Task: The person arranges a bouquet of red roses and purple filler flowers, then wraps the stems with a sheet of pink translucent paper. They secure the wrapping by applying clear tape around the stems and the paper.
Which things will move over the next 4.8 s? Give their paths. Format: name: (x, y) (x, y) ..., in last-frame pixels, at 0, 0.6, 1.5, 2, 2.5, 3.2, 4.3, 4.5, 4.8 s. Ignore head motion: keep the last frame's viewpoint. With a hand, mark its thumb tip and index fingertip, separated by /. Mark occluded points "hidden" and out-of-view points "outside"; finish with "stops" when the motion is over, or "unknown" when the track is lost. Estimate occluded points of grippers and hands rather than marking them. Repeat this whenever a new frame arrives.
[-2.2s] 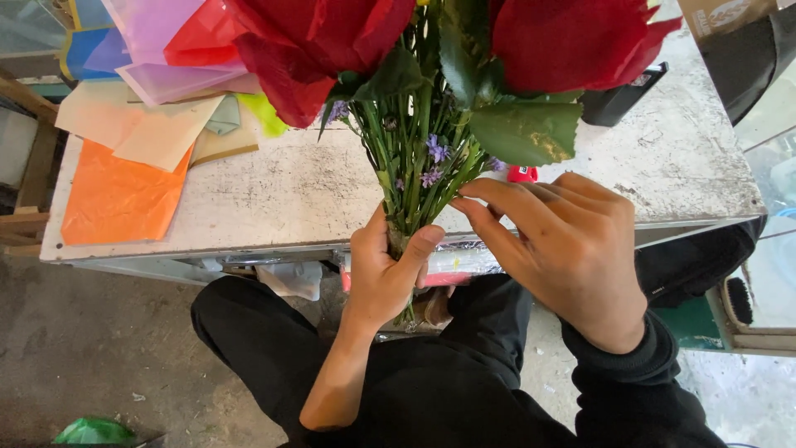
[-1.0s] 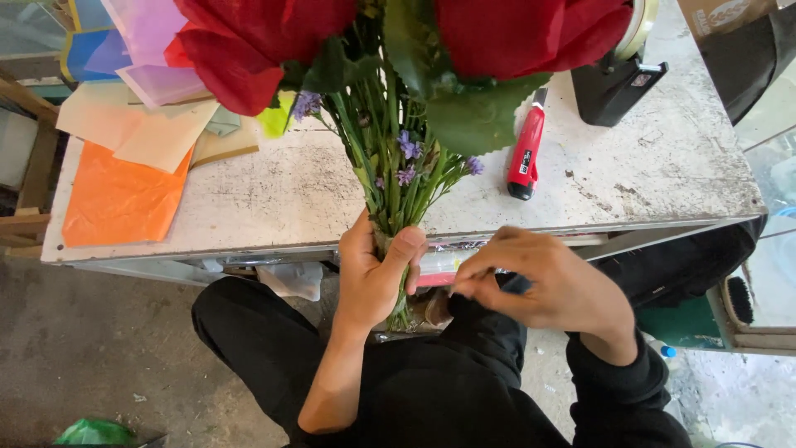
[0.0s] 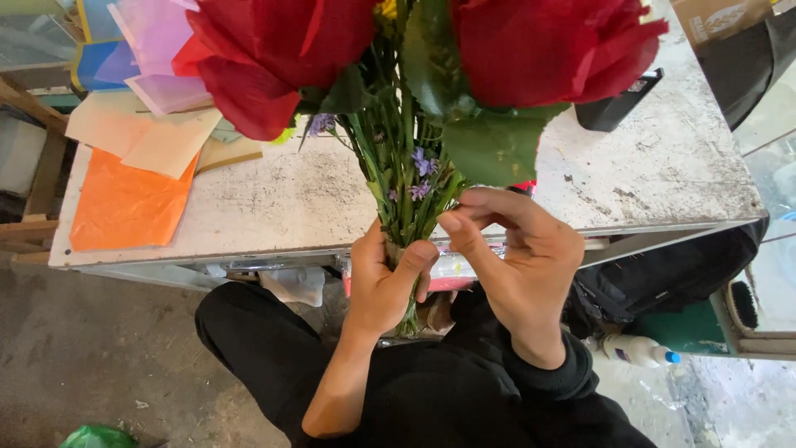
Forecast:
bouquet of red roses and filler flowers: (408, 134) (396, 131) (401, 134) (397, 131) (397, 131) (390, 128) (350, 131) (349, 133) (369, 129)
left hand: (428, 245)/(431, 229) (417, 237)/(425, 226) (420, 242)/(431, 223) (417, 238)/(428, 218) (417, 237)/(422, 232) (406, 240)/(415, 244) (365, 229)/(379, 218) (365, 231)/(376, 206) (387, 226)/(399, 222)
right hand: (447, 219)/(463, 198) (447, 210)/(449, 199) (435, 216)/(449, 206) (433, 218)/(444, 204) (442, 217)/(448, 214) (484, 179)/(471, 183) (430, 222)/(423, 218) (419, 309)/(398, 289) (425, 272)/(421, 230)

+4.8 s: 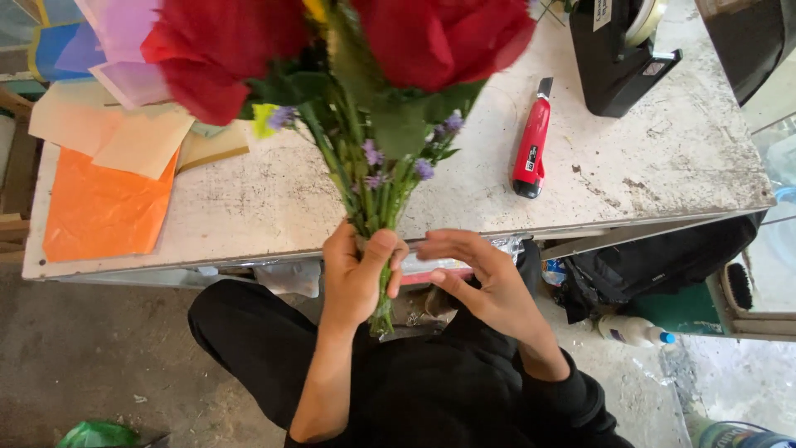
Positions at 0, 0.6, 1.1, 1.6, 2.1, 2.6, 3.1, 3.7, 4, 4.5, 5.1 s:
bouquet of red roses and filler flowers: (367, 124) (435, 114) (449, 103) (469, 104) (459, 129) (475, 131) (474, 125) (466, 125) stops
red translucent wrapping sheet: (151, 47) (151, 47) (151, 47) (151, 47) (151, 47) (278, 9) (298, 17) outside (62, 205) (30, 193) (84, 165)
left hand: (389, 231)/(401, 225) (454, 201)/(453, 207) (458, 176)/(467, 183) (480, 179)/(478, 183) (460, 181)/(444, 213) (203, 3)/outside (245, 31)/(201, 8) outside (29, 271)/outside (88, 240)/(23, 233) (142, 210)/(118, 200)
right hand: (431, 279)/(426, 234) (426, 294)/(450, 213) (448, 282)/(462, 214) (454, 276)/(475, 219) (466, 266)/(478, 223) (467, 271)/(483, 231) (465, 263)/(480, 227) (459, 263)/(484, 220) (474, 249)/(502, 214) (472, 251)/(488, 219) (469, 247)/(481, 215)

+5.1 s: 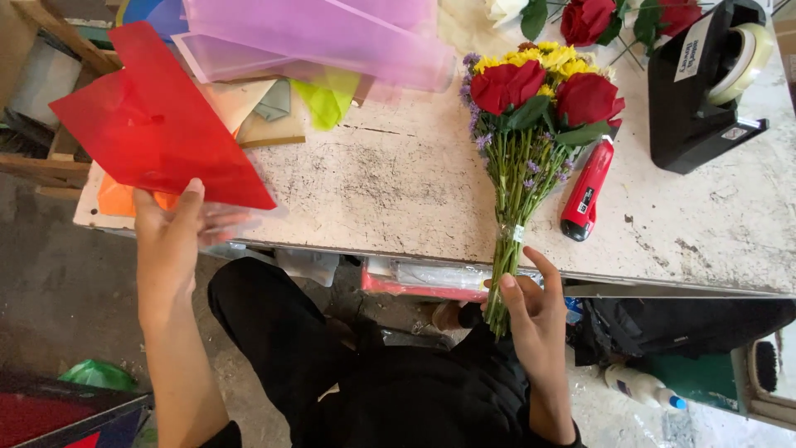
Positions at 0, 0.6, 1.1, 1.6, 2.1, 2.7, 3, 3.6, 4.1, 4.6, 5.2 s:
bouquet of red roses and filler flowers: (526, 156) (525, 161) (531, 158) (570, 161) (768, 214) (579, 188) (524, 183) (513, 183) (499, 172) stops
red translucent wrapping sheet: (155, 131) (199, 136) stops
pink translucent wrapping sheet: (408, 68) (408, 68) (416, 65) (448, 123) (480, 180) (470, 190) (466, 196) (455, 207) (460, 202) stops
left hand: (198, 182)/(177, 168) (297, 121)/(302, 145) (373, 60)/(392, 53) unknown
right hand: (507, 281)/(523, 250) (488, 271)/(515, 256) (498, 272)/(519, 250) (528, 292)/(544, 264) (655, 364)/(685, 342) (534, 347)/(553, 305) (501, 330)/(517, 294) (483, 314)/(497, 280) (483, 302)/(500, 268) (485, 285)/(504, 258) (486, 280)/(505, 263)

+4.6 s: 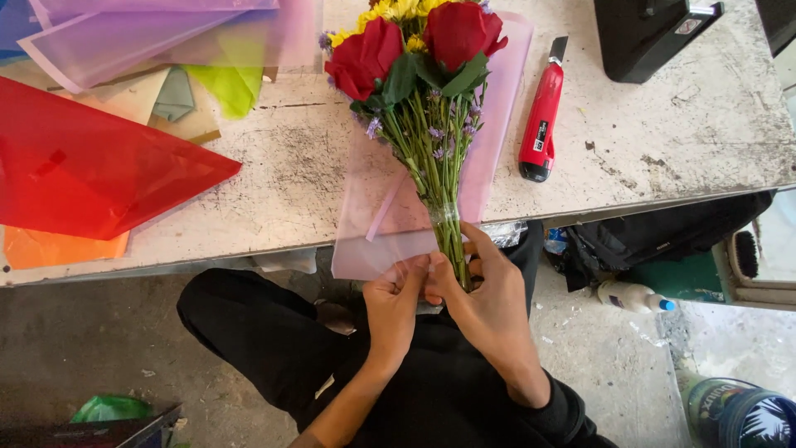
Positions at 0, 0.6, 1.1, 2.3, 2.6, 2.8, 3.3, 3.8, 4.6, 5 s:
left hand: (422, 261)/(436, 266) (429, 261)/(442, 291) (424, 264)/(437, 258) (432, 262)/(442, 295) (449, 259)/(448, 265) (450, 261)/(444, 262) (459, 259)/(448, 259) (461, 259)/(446, 258) (455, 261)/(431, 259) (456, 263)/(434, 259)
right hand: (438, 256)/(458, 220) (441, 250)/(459, 226) (470, 246)/(475, 231) (444, 256)/(458, 236) (449, 252)/(454, 235) (478, 241)/(470, 241) (463, 248)/(462, 242) (460, 233)/(464, 231) (460, 252)/(461, 246) (459, 253)/(461, 247)

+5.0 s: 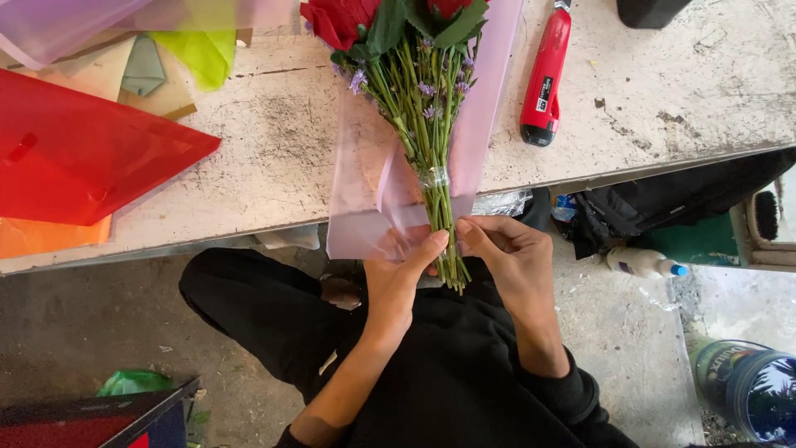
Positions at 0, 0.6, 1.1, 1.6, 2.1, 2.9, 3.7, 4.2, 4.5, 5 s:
left hand: (455, 236)/(432, 232) (452, 233)/(434, 240) (455, 230)/(438, 237) (425, 228)/(399, 220) (390, 217)/(377, 215) (384, 220)/(399, 195) (412, 216)/(412, 187) (410, 216)/(416, 189) (402, 218)/(411, 190) (397, 204)/(405, 186)
right hand: (458, 225)/(460, 219) (442, 252)/(456, 218) (443, 257)/(459, 220) (441, 254)/(459, 219) (437, 255)/(454, 221) (441, 252)/(461, 222) (448, 251)/(469, 221) (444, 251)/(464, 220) (441, 251)/(461, 221) (437, 251)/(457, 221)

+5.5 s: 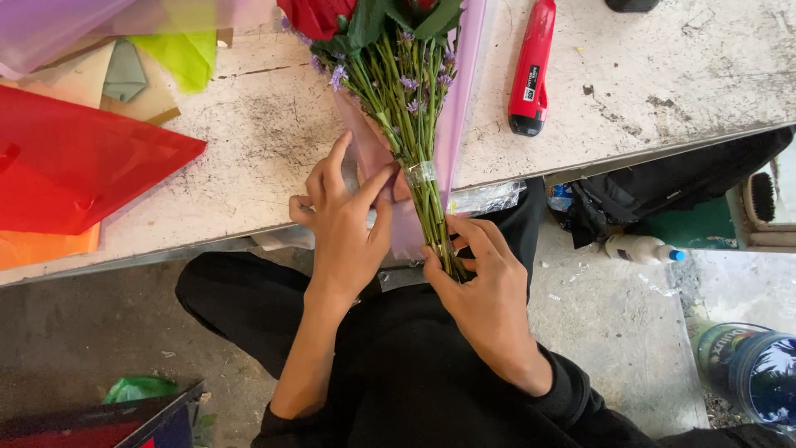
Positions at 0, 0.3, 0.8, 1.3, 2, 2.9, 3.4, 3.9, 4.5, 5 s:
left hand: (384, 197)/(398, 178) (395, 189)/(387, 168) (396, 188)/(386, 157) (392, 194)/(391, 164) (395, 195)/(389, 165) (397, 205)/(389, 163) (418, 195)/(398, 153) (417, 199)/(414, 183) (402, 207)/(404, 203) (408, 207)/(401, 192)
right hand: (428, 253)/(442, 217) (429, 255)/(442, 221) (430, 257)/(445, 218) (431, 257)/(446, 219) (430, 256)/(445, 220) (434, 256)/(450, 217) (445, 252)/(454, 216) (449, 251)/(458, 215) (426, 263)/(440, 222) (424, 264)/(440, 222)

